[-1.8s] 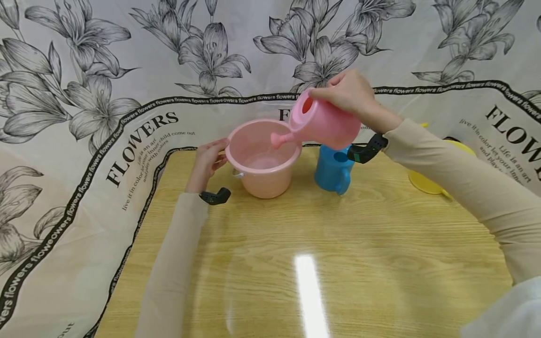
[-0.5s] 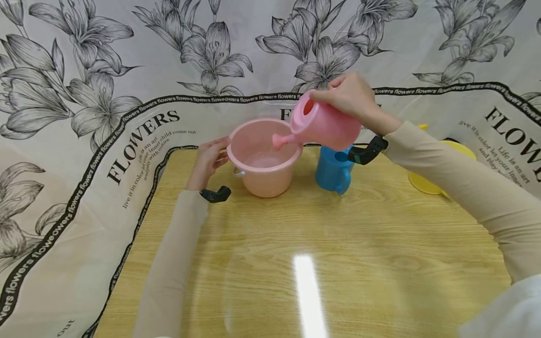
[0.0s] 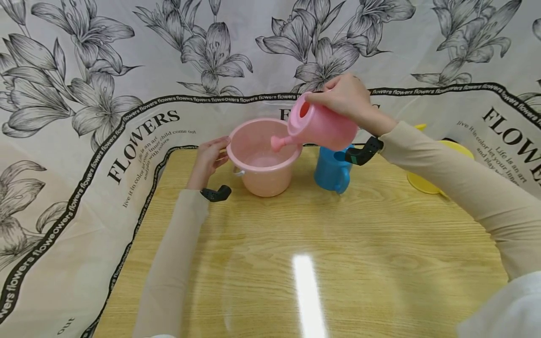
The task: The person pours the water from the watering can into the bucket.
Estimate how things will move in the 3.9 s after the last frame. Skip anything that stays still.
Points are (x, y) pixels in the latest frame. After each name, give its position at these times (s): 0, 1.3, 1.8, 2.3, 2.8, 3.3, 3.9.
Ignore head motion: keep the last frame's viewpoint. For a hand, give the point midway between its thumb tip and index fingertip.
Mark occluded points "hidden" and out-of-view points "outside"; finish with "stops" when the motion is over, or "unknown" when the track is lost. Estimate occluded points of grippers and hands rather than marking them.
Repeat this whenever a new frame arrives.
right hand: (327, 100) (321, 101) (322, 101) (323, 101) (318, 105) stops

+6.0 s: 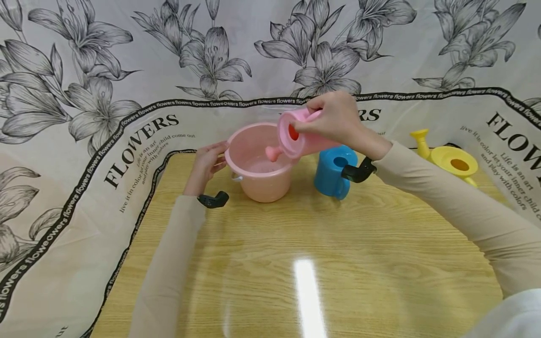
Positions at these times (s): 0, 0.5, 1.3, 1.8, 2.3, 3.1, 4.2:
pink watering can: (312, 133) (316, 132) (327, 138) (331, 147) (352, 155) (403, 177) (392, 181)
right hand: (316, 123) (327, 119) (353, 117) (361, 128) (383, 136) (439, 164) (424, 177)

